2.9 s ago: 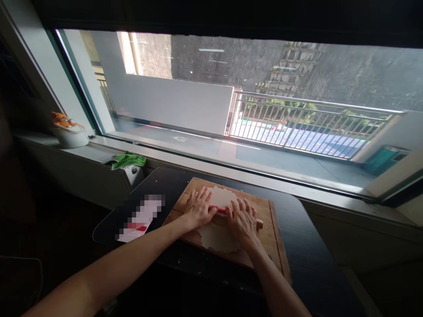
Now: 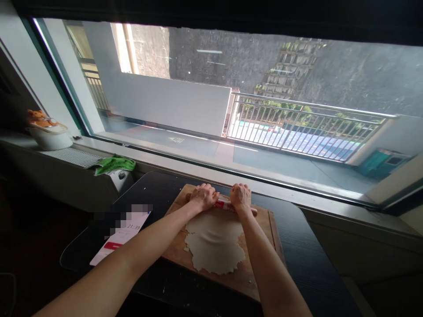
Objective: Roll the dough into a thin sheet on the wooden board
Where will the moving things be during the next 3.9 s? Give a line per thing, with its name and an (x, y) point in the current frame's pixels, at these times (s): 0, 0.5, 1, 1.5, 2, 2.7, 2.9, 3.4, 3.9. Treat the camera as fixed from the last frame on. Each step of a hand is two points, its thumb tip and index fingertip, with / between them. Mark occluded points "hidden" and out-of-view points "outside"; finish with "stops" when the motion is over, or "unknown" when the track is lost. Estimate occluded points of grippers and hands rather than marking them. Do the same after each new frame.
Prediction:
left hand: (218, 193)/(214, 196) (217, 195)/(214, 197) (220, 187)/(215, 190) (217, 196)/(213, 197) (219, 185)/(215, 187) (216, 198)/(214, 196) (216, 198)/(215, 194) (220, 184)/(217, 179) (213, 205)/(213, 197)
right hand: (234, 187)/(233, 189) (230, 201)/(231, 203) (231, 190)/(231, 196) (230, 202)/(233, 202) (231, 189)/(231, 195) (230, 204)/(231, 202) (230, 204)/(232, 201) (230, 188)/(231, 189) (229, 213)/(229, 206)

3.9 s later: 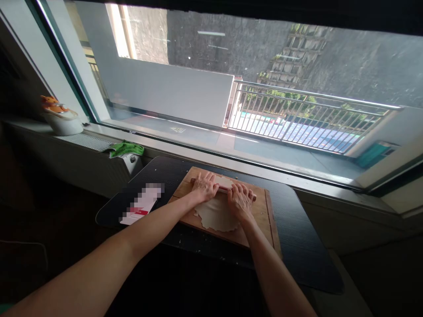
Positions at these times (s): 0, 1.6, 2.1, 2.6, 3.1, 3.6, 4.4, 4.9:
wooden rolling pin: (223, 188) (263, 197) (261, 197) (219, 197) (220, 190) (219, 198) (219, 197) (220, 186)
sheet of pale dough: (217, 206) hidden (222, 199) (213, 202) stops
right hand: (231, 190)/(232, 185) (268, 205)/(269, 204) (267, 204)/(268, 203) (229, 199)/(229, 201) (223, 180)/(225, 178) (221, 196)/(223, 188) (221, 197)/(222, 189) (230, 174)/(233, 169)

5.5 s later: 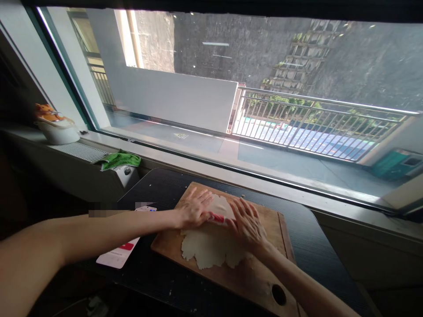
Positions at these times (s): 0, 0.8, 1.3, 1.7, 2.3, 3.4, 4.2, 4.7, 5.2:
wooden rolling pin: (223, 220) (223, 214) (221, 219) (221, 205) (220, 207) (221, 213) (221, 225) (224, 208) (222, 215)
left hand: (212, 212)/(214, 197) (210, 205)/(212, 192) (207, 212)/(209, 199) (210, 196)/(210, 190) (210, 195)/(207, 185) (203, 197)/(200, 202) (200, 207)/(198, 213) (206, 182)/(205, 186) (204, 197)/(201, 203)
right hand: (228, 219)/(229, 203) (228, 214)/(228, 200) (227, 223)/(227, 208) (223, 200)/(226, 189) (220, 201)/(225, 197) (242, 207)/(239, 210) (242, 218)/(240, 224) (242, 193)/(241, 197) (242, 209)/(240, 216)

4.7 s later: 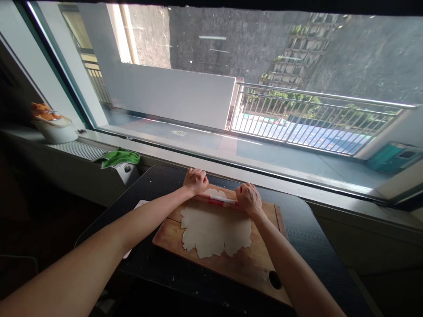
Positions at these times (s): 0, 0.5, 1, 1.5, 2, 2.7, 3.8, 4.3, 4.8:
wooden rolling pin: (223, 202) (220, 207) (221, 209) (224, 193) (223, 201) (223, 196) (226, 219) (235, 195) (226, 214)
left hand: (205, 177)/(204, 181) (203, 191)/(200, 197) (202, 196)/(200, 199) (207, 180)/(206, 183) (206, 188)/(204, 191) (206, 183)/(203, 188) (206, 204)/(203, 207) (217, 182)/(215, 184) (209, 195)/(206, 199)
right hand: (239, 187)/(239, 190) (240, 202)/(238, 208) (240, 202)/(239, 208) (240, 183)/(238, 192) (241, 195)/(240, 200) (237, 186)/(237, 196) (244, 212)/(244, 219) (250, 189)/(248, 195) (235, 204)/(236, 211)

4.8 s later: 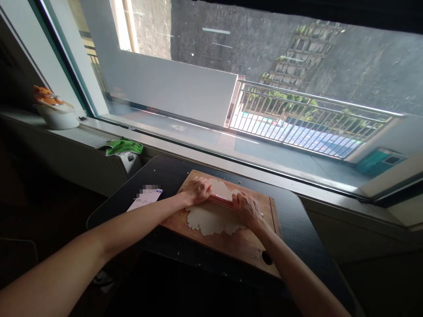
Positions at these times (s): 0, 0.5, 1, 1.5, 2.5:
wooden rolling pin: (226, 203) (220, 187) (227, 186) (236, 189) (220, 190)
left hand: (211, 185)/(208, 189) (200, 203)/(196, 202) (197, 201)/(196, 203) (197, 201)/(196, 206) (198, 204)/(195, 211)
right hand: (235, 194)/(235, 201) (223, 180)/(224, 186) (228, 177)/(229, 187) (237, 180)/(238, 188) (219, 181)/(221, 189)

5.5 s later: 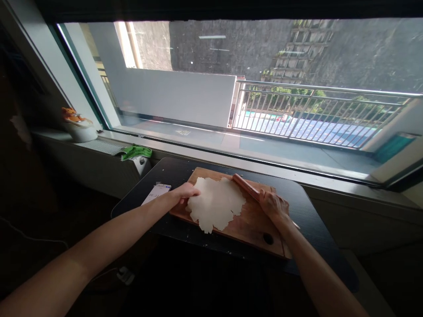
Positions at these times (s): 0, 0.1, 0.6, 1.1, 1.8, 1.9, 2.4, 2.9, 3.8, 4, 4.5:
wooden rolling pin: (263, 200) (261, 198) (242, 199) (239, 189) (241, 199) (241, 194) (242, 196) (244, 197) (241, 192) (240, 199) (241, 197)
right hand: (260, 188)/(262, 196) (256, 186)/(258, 194) (226, 181)/(228, 187) (216, 174)/(218, 181) (215, 180)/(219, 187) (216, 177)/(219, 183) (216, 179)/(219, 186) (218, 183)/(221, 190) (216, 177)/(217, 175) (212, 187)/(213, 184) (212, 175)/(214, 171)

